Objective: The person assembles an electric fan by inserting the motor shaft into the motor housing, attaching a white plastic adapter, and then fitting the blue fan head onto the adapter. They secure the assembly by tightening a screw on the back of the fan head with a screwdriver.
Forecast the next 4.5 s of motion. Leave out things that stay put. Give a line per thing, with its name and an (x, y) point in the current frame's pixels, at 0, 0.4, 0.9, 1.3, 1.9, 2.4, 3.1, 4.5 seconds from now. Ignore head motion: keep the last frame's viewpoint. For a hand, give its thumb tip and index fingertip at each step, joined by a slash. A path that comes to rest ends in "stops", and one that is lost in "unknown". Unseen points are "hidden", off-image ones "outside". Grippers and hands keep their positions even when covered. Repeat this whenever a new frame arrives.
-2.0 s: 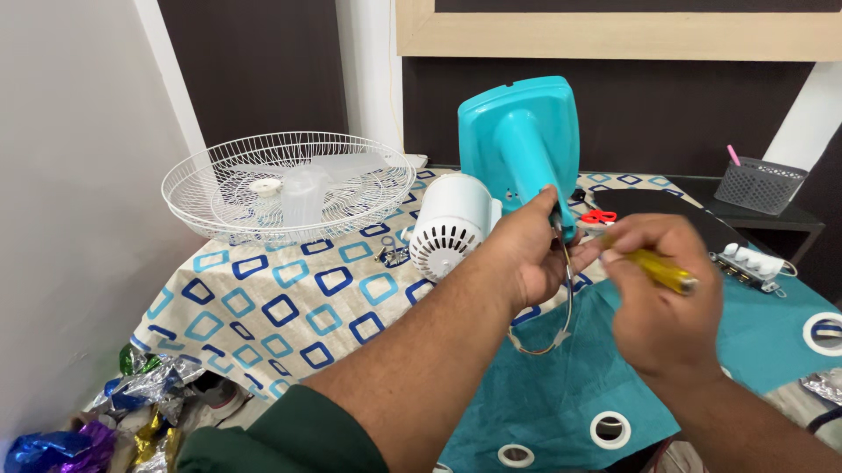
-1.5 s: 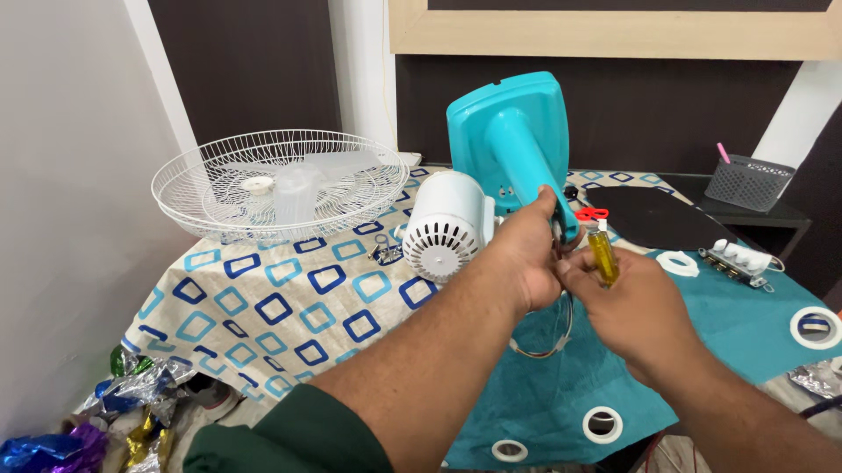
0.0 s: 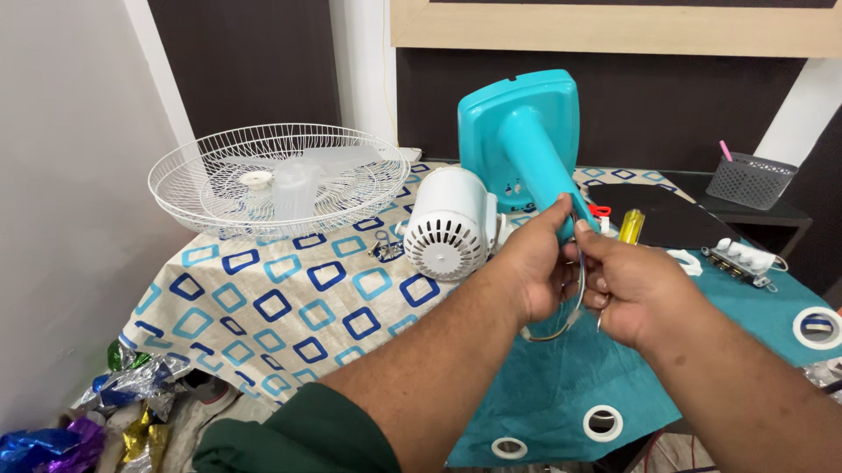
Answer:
teal plastic fan base with wires: (524, 142) (520, 139) (521, 139) (516, 136) (510, 133) stops
yellow-handled screwdriver: (629, 234) (623, 232) (640, 230) (618, 219) (644, 227) (685, 220) (610, 225) (610, 224)
left hand: (566, 193)/(586, 227) (560, 187)/(586, 222) (562, 193)/(595, 228) (562, 191)/(600, 227) (546, 179)/(563, 224) (541, 174)/(562, 217) (550, 170)/(572, 216) (540, 162)/(564, 208)
right hand: (582, 226)/(578, 239) (583, 245)/(576, 235) (584, 223)/(589, 235) (575, 215)/(572, 222) (645, 203)/(618, 208) (674, 197)/(670, 197) (592, 218)/(595, 202) (592, 218)/(591, 201)

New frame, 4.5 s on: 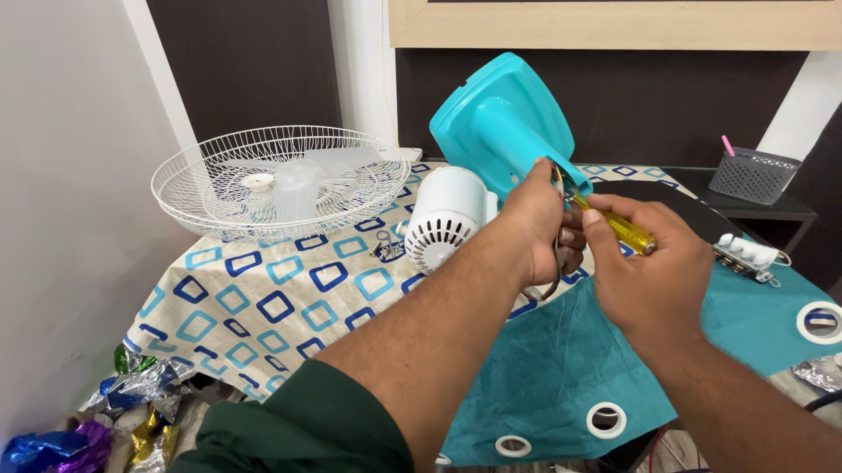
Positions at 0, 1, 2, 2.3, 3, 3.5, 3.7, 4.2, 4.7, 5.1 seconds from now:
teal plastic fan base with wires: (507, 127) (498, 107) (495, 103) (495, 102) (495, 103) (505, 105) (508, 104) (514, 105) stops
yellow-handled screwdriver: (612, 222) (608, 117) (600, 113) (603, 114) (605, 114) (592, 125) (597, 126) (624, 128) (605, 124) (635, 149)
left hand: (541, 160)/(565, 206) (529, 103)/(564, 127) (533, 99)/(548, 121) (533, 98)/(549, 122) (532, 99)/(546, 126) (545, 112)/(582, 135) (549, 110)/(591, 136) (567, 118)/(582, 134) (559, 112)/(582, 139) (553, 113)/(576, 142)
right hand: (593, 216)/(592, 199) (594, 111)/(597, 110) (583, 108)/(587, 109) (584, 108)/(587, 112) (586, 104)/(590, 110) (562, 121)/(580, 119) (569, 121)/(577, 125) (609, 116)/(615, 120) (576, 124)/(588, 122) (616, 140)/(617, 144)

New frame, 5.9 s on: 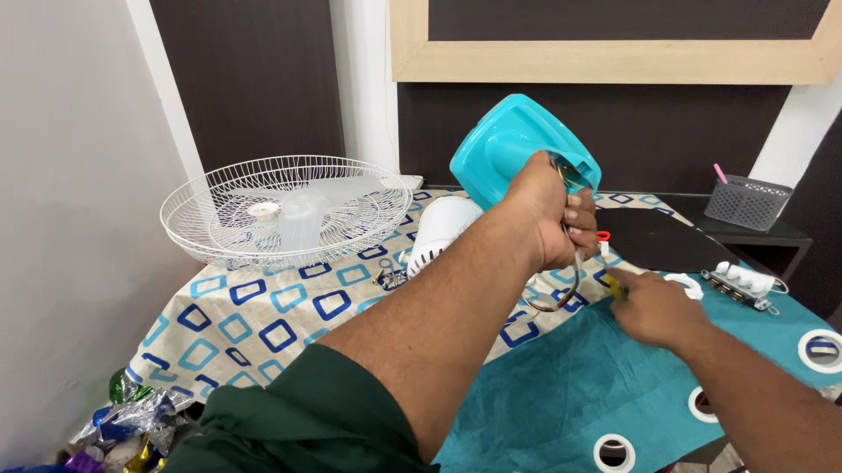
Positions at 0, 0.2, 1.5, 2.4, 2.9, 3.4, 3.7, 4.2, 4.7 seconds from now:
teal plastic fan base with wires: (520, 147) (519, 148) (546, 174) (566, 179) (564, 174) (565, 169) (561, 172) (576, 184) (574, 184)
left hand: (542, 154)/(574, 191) (545, 157)/(574, 192) (591, 196)/(636, 249) (618, 225)/(653, 272) (607, 229)/(641, 262) (596, 238)/(625, 268) (591, 242)/(615, 276) (586, 265)/(604, 299) (575, 270)/(579, 296)
right hand: (613, 303)/(612, 270) (616, 216)/(611, 219) (640, 243)/(628, 252) (646, 254)/(656, 278) (635, 276)/(621, 265) (626, 280)/(646, 267) (610, 297)/(610, 300) (600, 301)/(619, 296) (574, 324)/(601, 293)

